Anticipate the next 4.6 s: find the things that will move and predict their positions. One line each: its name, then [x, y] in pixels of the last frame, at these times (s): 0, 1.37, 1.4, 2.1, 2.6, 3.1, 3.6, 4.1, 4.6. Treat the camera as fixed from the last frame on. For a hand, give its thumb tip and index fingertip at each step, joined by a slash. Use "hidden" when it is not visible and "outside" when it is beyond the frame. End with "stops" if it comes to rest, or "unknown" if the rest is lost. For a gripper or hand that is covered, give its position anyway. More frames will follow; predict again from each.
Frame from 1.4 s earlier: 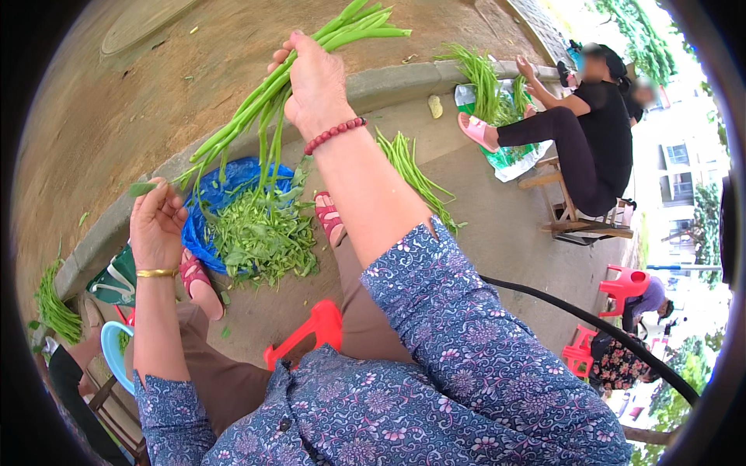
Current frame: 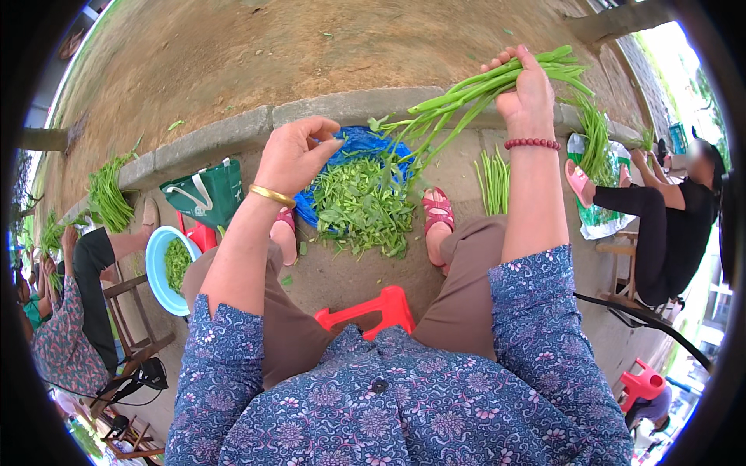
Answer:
bunch of water spinach stalks: [480, 91] [293, 108] [291, 106] [279, 81] [275, 85] [273, 101] [276, 121] [247, 107] [246, 109]
left hand: [338, 141]/[333, 135] [246, 83]/[253, 90] [240, 84]/[247, 90] [211, 91]/[217, 96] [214, 90]/[219, 94] [215, 91]/[221, 95] [218, 89]/[220, 94] [180, 102]/[187, 107] [181, 101]/[188, 107]
right hand: [520, 47]/[510, 51] [383, 90]/[381, 86] [394, 81]/[394, 77] [330, 118]/[341, 118] [333, 116]/[337, 120] [317, 150]/[330, 166] [293, 262]/[316, 259] [332, 203]/[342, 197] [390, 101]/[388, 102]

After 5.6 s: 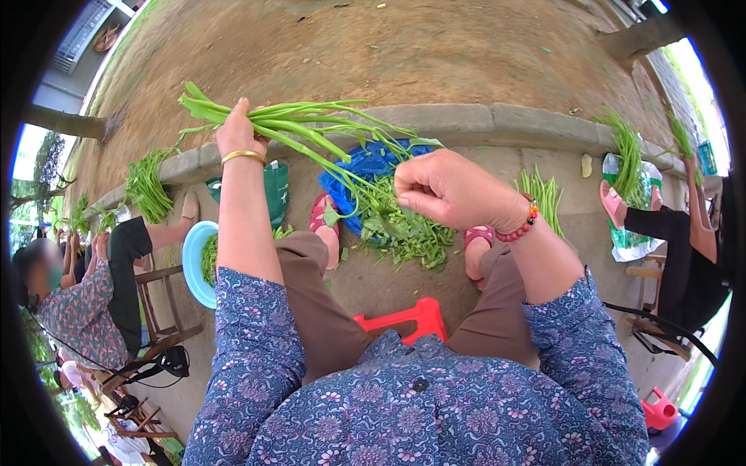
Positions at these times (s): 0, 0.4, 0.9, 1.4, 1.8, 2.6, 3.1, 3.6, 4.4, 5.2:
bunch of water spinach stalks: [291, 123] [278, 113] [286, 107] [283, 111] [268, 111] [420, 171] [474, 102] [481, 101] [496, 100] [512, 111]
left hand: [241, 99]/[243, 105] [215, 113]/[220, 117] [222, 107]/[229, 109] [219, 106]/[226, 109] [212, 94]/[215, 102] [447, 171]/[447, 173] [386, 113]/[392, 127] [423, 185]/[422, 174] [408, 200]/[406, 185] [422, 195]/[419, 195]
right hand: [407, 202]/[414, 200] [405, 190]/[403, 190] [365, 154]/[357, 168] [382, 223]/[393, 223] [402, 181]/[411, 188] [406, 125]/[392, 128] [487, 32]/[479, 39] [485, 3]/[485, 18] outside [554, 12]/[547, 15]

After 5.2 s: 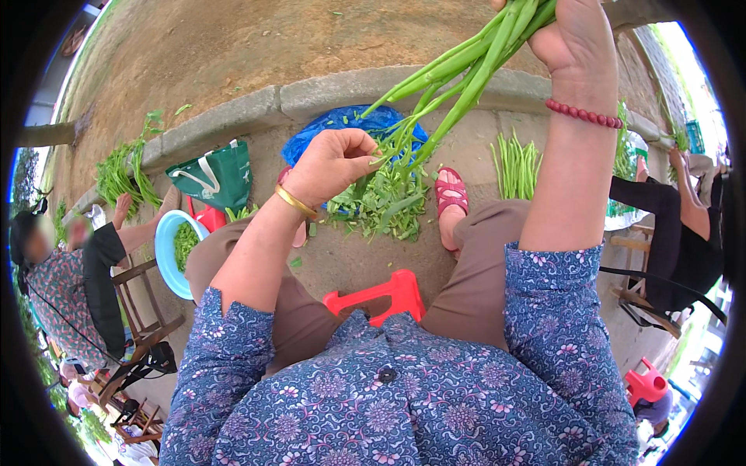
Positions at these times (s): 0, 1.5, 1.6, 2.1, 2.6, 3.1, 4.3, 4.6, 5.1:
bunch of water spinach stalks: [478, 61] [467, 61] [456, 67] [454, 78] [450, 80] [441, 84] [429, 109] [424, 113] [418, 122]
left hand: [380, 162]/[377, 162] [387, 242]/[385, 242] [381, 234]/[374, 220] [374, 202]/[372, 194] [383, 211]/[376, 205] [368, 193]/[355, 177] [347, 242]/[341, 227] [372, 257]/[370, 237] [359, 250]/[341, 227]
right hand: outside outside outside outside/[474, 4] outside/[455, 6] [449, 4]/[444, 12] [451, 28]/[448, 42] [435, 26]/[434, 38] [419, 29]/[422, 44]

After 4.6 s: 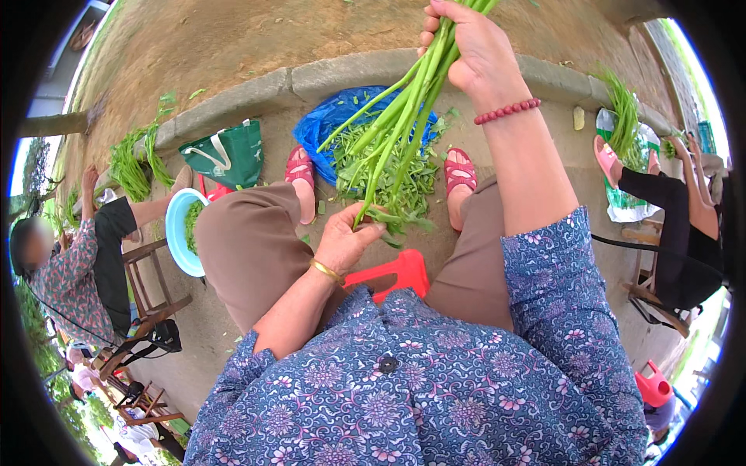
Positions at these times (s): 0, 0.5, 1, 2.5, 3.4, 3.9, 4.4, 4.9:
bunch of water spinach stalks: [425, 82] [419, 89] [363, 121] [321, 120] [315, 129] [305, 128] [315, 131] [321, 139]
left hand: [376, 227]/[375, 208] [363, 218]/[345, 196] [394, 128]/[380, 109] [306, 22]/[332, 26] [294, 25]/[316, 30] [275, 25]/[294, 30] [287, 28]/[302, 32] [321, 32]/[338, 35]
right hand: [433, 0]/[432, 11] [417, 3]/[421, 16] [328, 69]/[337, 77] [443, 202]/[430, 198] [444, 247]/[423, 246] [424, 257]/[417, 270] [418, 256]/[415, 237] [396, 271]/[386, 232]

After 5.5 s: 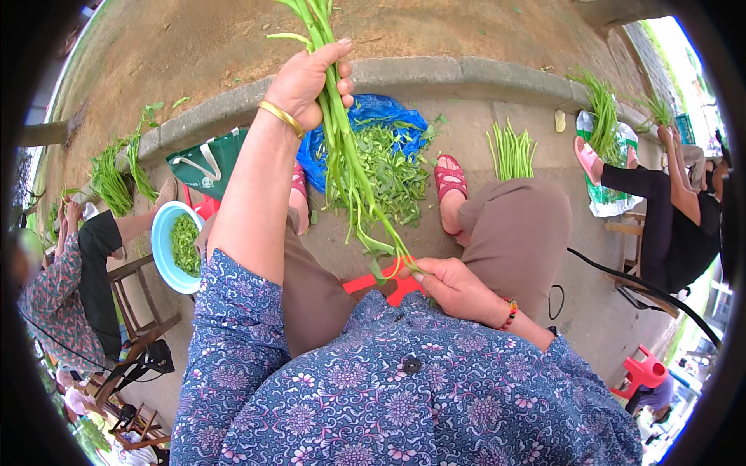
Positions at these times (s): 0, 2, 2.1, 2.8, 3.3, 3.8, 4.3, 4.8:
bunch of water spinach stalks: [340, 134] [343, 118] [347, 123] [406, 92] [408, 86] [392, 116] [397, 89] [385, 113]
left hand: [346, 42]/[351, 50] [390, 81]/[383, 79] [400, 87]/[393, 85] [410, 94]/[417, 103] [388, 97]/[402, 94] [408, 103]/[416, 104] [405, 114]/[407, 94] [404, 100]/[412, 107]
right hand: [416, 279]/[400, 276] [441, 153]/[426, 137] [440, 131]/[426, 119] [396, 51]/[389, 64] [383, 69]/[380, 74] [388, 74]/[376, 94] [385, 93]/[381, 86] [396, 82]/[396, 94]

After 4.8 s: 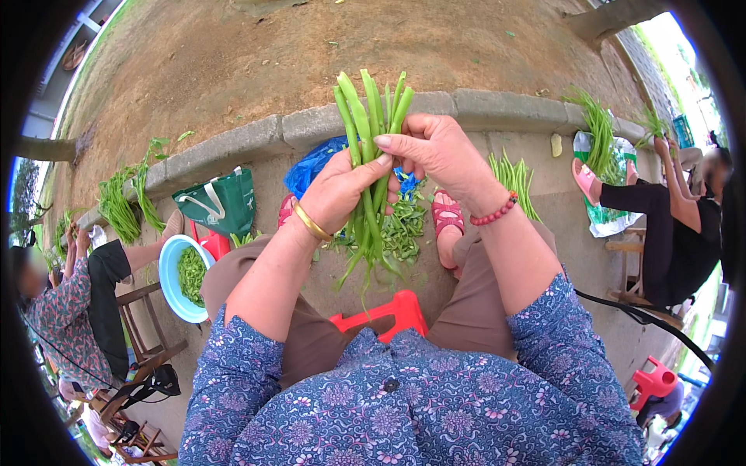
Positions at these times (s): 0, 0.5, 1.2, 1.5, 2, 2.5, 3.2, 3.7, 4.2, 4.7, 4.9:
bunch of water spinach stalks: [371, 169] [364, 169] [320, 142] [360, 165] [361, 165] [353, 168] [348, 156] [320, 154] [296, 137] [354, 164] [347, 165]
few trimmed green stalks: hidden [399, 134] [440, 139] [424, 157] [431, 151] [429, 154] [430, 148] [442, 141] [478, 136] [447, 144] [448, 145]
left hand: [389, 156]/[398, 160] [381, 156]/[391, 151] [341, 137]/[344, 141] [378, 151]/[387, 153] [376, 151]/[385, 154] [370, 148]/[378, 153] [369, 148]/[376, 153] [315, 123]/[328, 126] [319, 130]/[316, 129] [391, 159]/[387, 158] [385, 159]/[381, 158]
right hand: [379, 141]/[382, 148] [390, 143]/[382, 144] [418, 114]/[412, 116] [389, 122]/[385, 125] [400, 112]/[393, 115] [405, 111]/[394, 116] [397, 113]/[400, 126] [418, 105]/[423, 115] [469, 89]/[470, 100] [414, 108]/[417, 126] [419, 109]/[416, 125]

